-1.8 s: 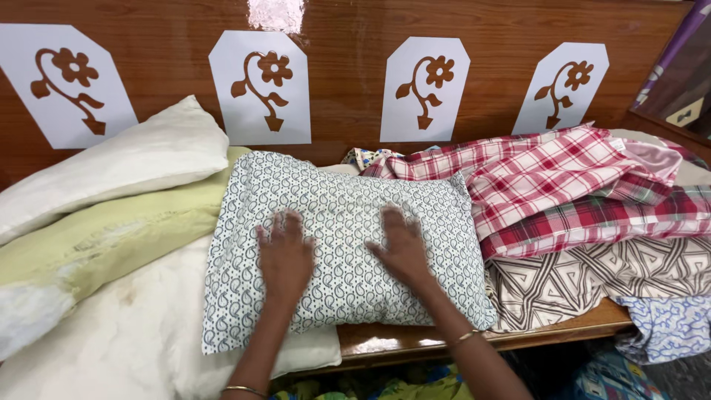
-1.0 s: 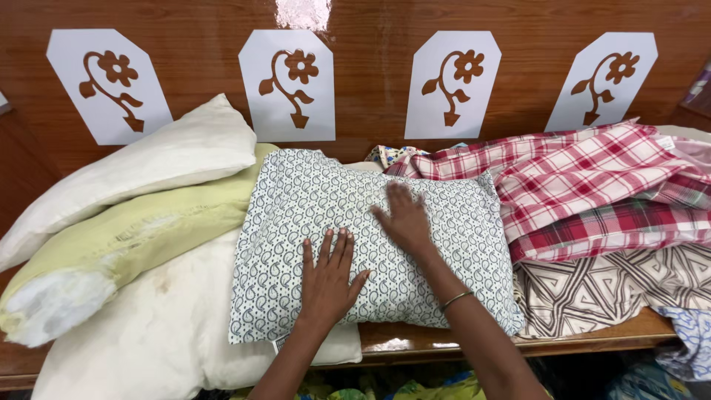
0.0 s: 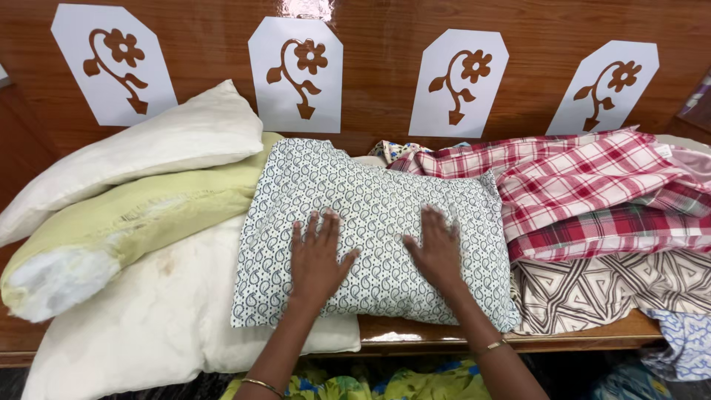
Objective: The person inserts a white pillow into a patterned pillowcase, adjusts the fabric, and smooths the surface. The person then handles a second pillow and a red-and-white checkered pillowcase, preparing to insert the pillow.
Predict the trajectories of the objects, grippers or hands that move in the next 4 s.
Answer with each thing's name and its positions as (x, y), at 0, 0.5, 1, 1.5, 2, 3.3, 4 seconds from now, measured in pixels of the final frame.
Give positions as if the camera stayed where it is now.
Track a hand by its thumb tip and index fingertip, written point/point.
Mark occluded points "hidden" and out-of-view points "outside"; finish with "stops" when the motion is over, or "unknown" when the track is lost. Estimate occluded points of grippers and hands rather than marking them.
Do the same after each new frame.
pillow in grey-and-white patterned case: (372, 239) (372, 240) (372, 229) (402, 187) (453, 70) (425, 203) (425, 203)
red-and-white checkered pillowcase: (572, 178) (572, 178) (572, 178) (572, 178) (572, 178) (476, 195) (363, 257)
left hand: (357, 248)/(334, 214) (326, 233)/(302, 205) (346, 255)/(315, 209) (318, 276)/(311, 205) (349, 161)/(338, 107) (352, 290)/(327, 239) (307, 263)/(301, 240)
right hand: (405, 237)/(427, 208) (433, 322)/(410, 266) (443, 276)/(427, 245) (461, 187)/(439, 172) (539, 90)/(526, 54) (482, 63)/(484, 69) (353, 296)/(377, 274)

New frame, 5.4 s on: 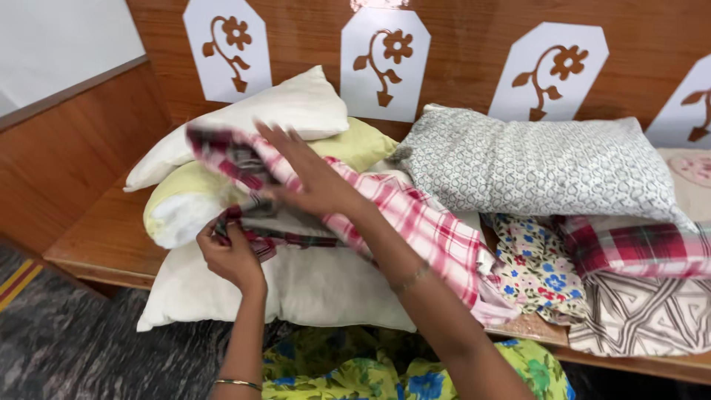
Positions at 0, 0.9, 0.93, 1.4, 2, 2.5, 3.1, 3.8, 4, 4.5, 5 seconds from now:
red-and-white checkered pillowcase: (361, 211) (348, 232) (348, 232) (347, 210) (347, 188) (351, 171) (304, 147) (297, 139) (297, 139) (276, 135) (276, 146)
large white pillow with a stain: (289, 278) (289, 278) (289, 278) (289, 278) (289, 278) (289, 278) (289, 278) (289, 278) (283, 261) (409, 226) (526, 278)
left hand: (233, 220)/(223, 222) (240, 222)/(229, 222) (240, 222)/(229, 221) (235, 222)/(232, 229) (224, 223)/(233, 231) (205, 135)/(213, 140) (358, 255)/(349, 236) (329, 235)/(312, 211) (322, 236)/(300, 210) (286, 208)/(252, 194) (295, 232)/(292, 199)
right hand: (270, 192)/(265, 128) (379, 317)/(390, 289) (378, 318)/(389, 290) (459, 177)/(458, 177) (453, 245)/(429, 214) (488, 166)/(488, 167) (396, 226)/(396, 221) (335, 310)/(327, 263) (354, 279)/(338, 262) (522, 133)/(513, 136) (524, 328)/(506, 269)

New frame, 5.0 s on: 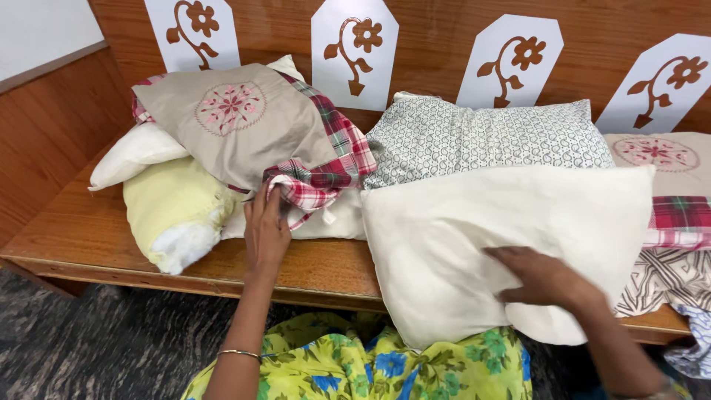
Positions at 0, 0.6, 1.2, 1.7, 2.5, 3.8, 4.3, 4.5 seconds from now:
large white pillow with a stain: (505, 250) (520, 248) (524, 227) (449, 254) (450, 231) (463, 223) (486, 215) (491, 186)
left hand: (280, 219)/(275, 187) (287, 224)/(275, 185) (287, 218)/(265, 190) (297, 215)/(306, 212) (384, 240)/(376, 209) (393, 200)/(378, 175) (413, 248)/(401, 211) (416, 238)/(407, 198)
right hand: (504, 297)/(486, 243) (411, 296)/(404, 244) (417, 180)/(417, 184) (304, 282)/(301, 274) (383, 239)/(389, 210) (462, 198)/(480, 172) (474, 246)/(487, 214) (473, 233)/(487, 202)

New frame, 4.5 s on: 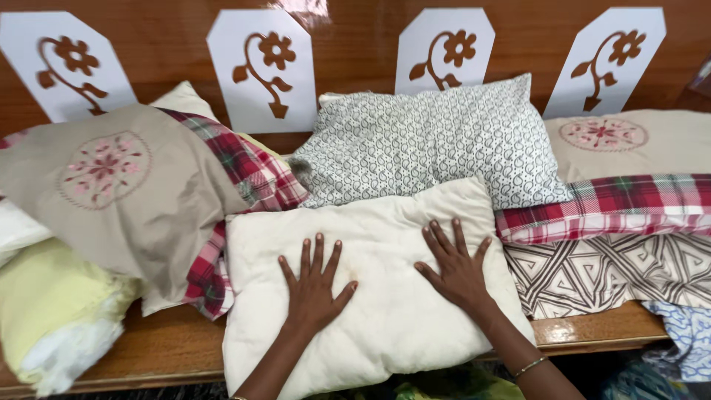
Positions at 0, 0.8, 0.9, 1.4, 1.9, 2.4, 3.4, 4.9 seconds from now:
large white pillow with a stain: (367, 287) (372, 273) (376, 283) (381, 292) (377, 295) (376, 296) (380, 287) (358, 281)
left hand: (354, 282)/(336, 241) (354, 264)/(331, 227) (352, 278)/(325, 242) (346, 291)/(320, 255) (318, 288)/(285, 261) (302, 274)/(278, 249) (305, 301)/(278, 279) (339, 253)/(307, 224)
right hand: (416, 264)/(426, 227) (415, 247)/(425, 214) (411, 251)/(430, 213) (361, 235)/(390, 198) (312, 272)/(325, 231) (308, 258)/(318, 223) (328, 252)/(340, 213) (419, 288)/(414, 249)

